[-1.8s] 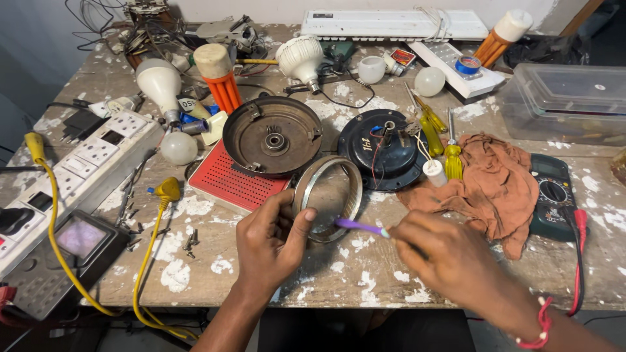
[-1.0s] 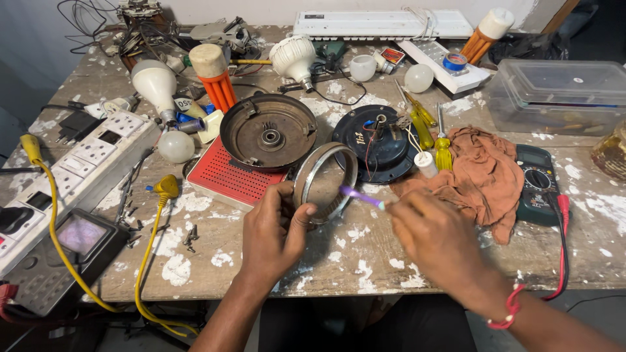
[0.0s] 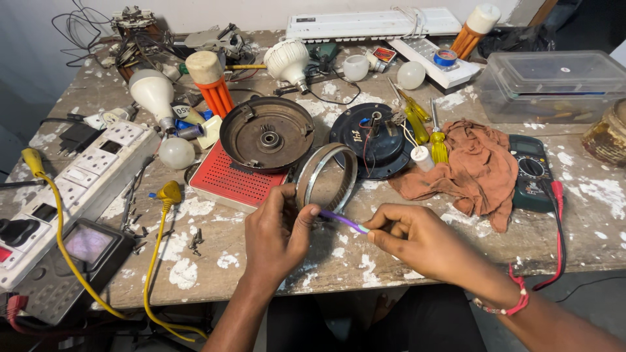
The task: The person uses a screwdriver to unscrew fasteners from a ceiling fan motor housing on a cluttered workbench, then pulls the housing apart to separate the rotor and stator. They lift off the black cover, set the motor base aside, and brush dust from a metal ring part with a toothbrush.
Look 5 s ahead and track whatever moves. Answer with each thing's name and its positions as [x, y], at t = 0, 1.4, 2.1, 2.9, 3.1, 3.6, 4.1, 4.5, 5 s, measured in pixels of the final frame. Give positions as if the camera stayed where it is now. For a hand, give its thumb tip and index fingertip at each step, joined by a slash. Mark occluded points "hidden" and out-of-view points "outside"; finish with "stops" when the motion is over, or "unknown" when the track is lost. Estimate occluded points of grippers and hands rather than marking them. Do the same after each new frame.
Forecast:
metal rotor ring: [327, 182] [327, 185] [306, 194] [300, 197] [300, 197] [302, 197] [304, 209] [309, 221] [303, 227]
purple toothbrush: [359, 228] [382, 200] [345, 240] [341, 245] [359, 223] [333, 250] [356, 208] [351, 196] [315, 186]
left hand: [317, 203]/[300, 195] [320, 206]/[304, 199] [298, 233]/[283, 229] [289, 235]/[282, 228] [289, 236]/[281, 226] [291, 234]/[283, 227] [275, 224]/[280, 221] [276, 220]/[281, 222] [286, 234]/[280, 218]
right hand: [371, 235]/[373, 232] [392, 218]/[393, 208] [358, 254]/[358, 247] [354, 257]/[358, 249] [366, 235]/[368, 226] [339, 255]/[337, 251] [368, 225]/[362, 211] [360, 209]/[349, 186] [331, 194]/[310, 179]

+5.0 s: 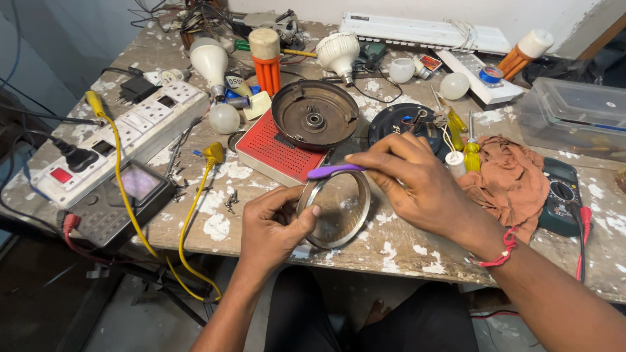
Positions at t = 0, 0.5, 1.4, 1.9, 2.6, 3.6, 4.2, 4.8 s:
metal rotor ring: [334, 207] [346, 191] [342, 192] [341, 192] [340, 193] [345, 196] [351, 198] [356, 202]
purple toothbrush: [356, 168] [379, 164] [397, 164] [397, 163] [372, 174] [400, 180] [410, 183] [416, 210]
left hand: [317, 211]/[313, 195] [344, 191]/[340, 172] [336, 195]/[332, 168] [333, 194]/[329, 167] [332, 192]/[325, 167] [338, 205]/[330, 176] [350, 220]/[343, 187] [331, 188]/[331, 166]
right hand: [370, 179]/[353, 161] [381, 172]/[369, 153] [423, 179]/[390, 148] [420, 180]/[392, 146] [399, 186]/[369, 162] [405, 191]/[396, 164] [427, 203]/[408, 171] [421, 220]/[411, 197]

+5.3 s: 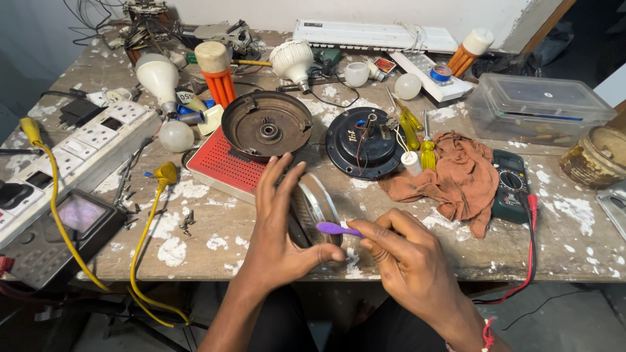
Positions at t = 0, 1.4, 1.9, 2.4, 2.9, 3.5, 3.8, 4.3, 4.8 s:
metal rotor ring: [316, 212] [304, 215] stops
purple toothbrush: [360, 233] [349, 185] [344, 184] [346, 184] [336, 196] [344, 189] [330, 215] [342, 190] [330, 219]
left hand: [346, 259]/[301, 166] [303, 249]/[297, 171] [300, 229]/[296, 178] [296, 230]/[297, 178] [298, 227]/[296, 178] [299, 225]/[298, 177] [300, 225]/[298, 176] [304, 224]/[298, 174] [307, 230]/[301, 177]
right hand: [374, 247]/[354, 219] [368, 193]/[341, 179] [360, 189]/[338, 180] [365, 193]/[342, 179] [363, 204]/[336, 188] [373, 207]/[346, 182] [361, 226]/[334, 203] [371, 210]/[339, 179] [359, 222]/[329, 195]

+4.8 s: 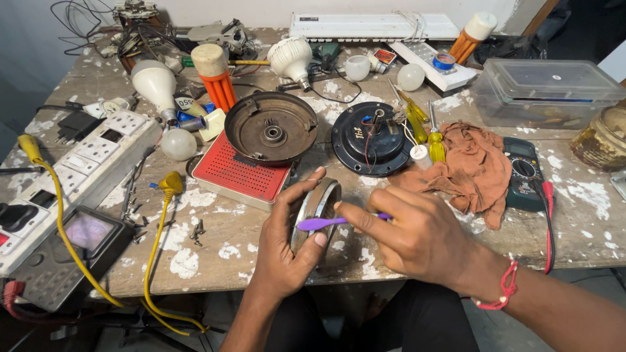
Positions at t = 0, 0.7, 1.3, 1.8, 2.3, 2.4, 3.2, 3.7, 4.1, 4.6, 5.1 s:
metal rotor ring: [317, 219] [323, 222] [319, 220] [311, 217] [315, 212] [316, 211] [313, 217] [316, 206] [323, 207] stops
purple toothbrush: [345, 220] [357, 204] [360, 215] [360, 184] [361, 182] [363, 181] [356, 191] [349, 201] [357, 173] [358, 172] [365, 173]
left hand: [323, 233]/[312, 179] [336, 241]/[322, 183] [332, 236]/[318, 180] [321, 224]/[305, 173] [323, 241]/[305, 163] [328, 242]/[307, 163] [329, 237]/[298, 161] [329, 231]/[293, 167] [340, 238]/[307, 167] [345, 243]/[312, 170] [345, 240]/[307, 168]
right hand: [375, 221]/[343, 196] [398, 205]/[357, 187] [387, 220]/[361, 199] [373, 199]/[358, 180] [375, 196]/[361, 177] [374, 193]/[362, 176] [387, 205]/[356, 180] [368, 212]/[354, 194] [385, 186]/[361, 168] [390, 187]/[361, 165] [391, 191]/[360, 168]

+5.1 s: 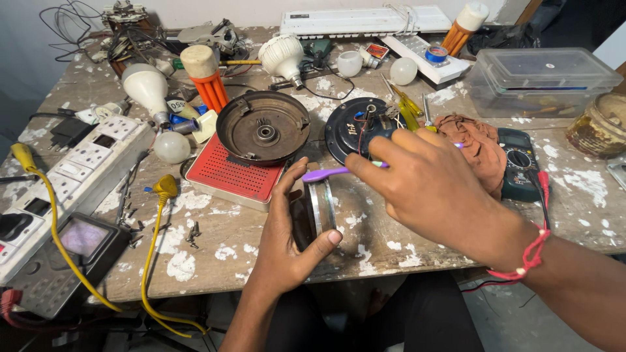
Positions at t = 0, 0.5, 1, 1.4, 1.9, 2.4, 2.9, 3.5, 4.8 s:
metal rotor ring: [319, 207] [317, 207] [318, 208] [309, 204] [308, 200] [314, 200] [316, 198] [325, 180] [331, 168]
purple toothbrush: [357, 168] [354, 166] [351, 183] [336, 181] [337, 183] [348, 193] [349, 179] [365, 164] [379, 159]
left hand: [340, 236]/[300, 165] [338, 235]/[297, 166] [335, 236]/[293, 168] [317, 225]/[278, 168] [320, 221]/[276, 167] [332, 222]/[286, 163] [341, 230]/[289, 159] [352, 199]/[304, 142] [350, 184]/[313, 131]
right hand: [384, 186]/[351, 164] [387, 176]/[353, 160] [375, 195]/[351, 180] [356, 191]/[337, 175] [359, 194]/[341, 176] [366, 197]/[346, 183] [367, 189]/[348, 168] [369, 172]/[363, 156] [381, 165]/[385, 154]

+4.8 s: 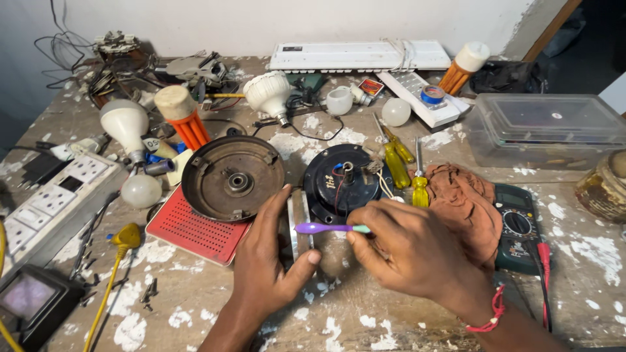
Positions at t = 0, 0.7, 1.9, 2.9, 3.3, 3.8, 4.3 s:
purple toothbrush: [350, 228] [339, 218] [341, 226] [329, 231] [339, 213] [328, 231] [334, 220]
left hand: [319, 251]/[283, 188] [317, 252]/[285, 188] [320, 258]/[278, 197] [300, 249]/[277, 190] [304, 247]/[274, 195] [289, 238]/[274, 229] [274, 239]/[266, 222]
right hand: [352, 235]/[358, 222] [343, 226]/[345, 214] [339, 230]/[349, 222] [333, 234]/[342, 225] [344, 223]/[352, 216] [331, 238]/[337, 229] [334, 229]/[346, 219]

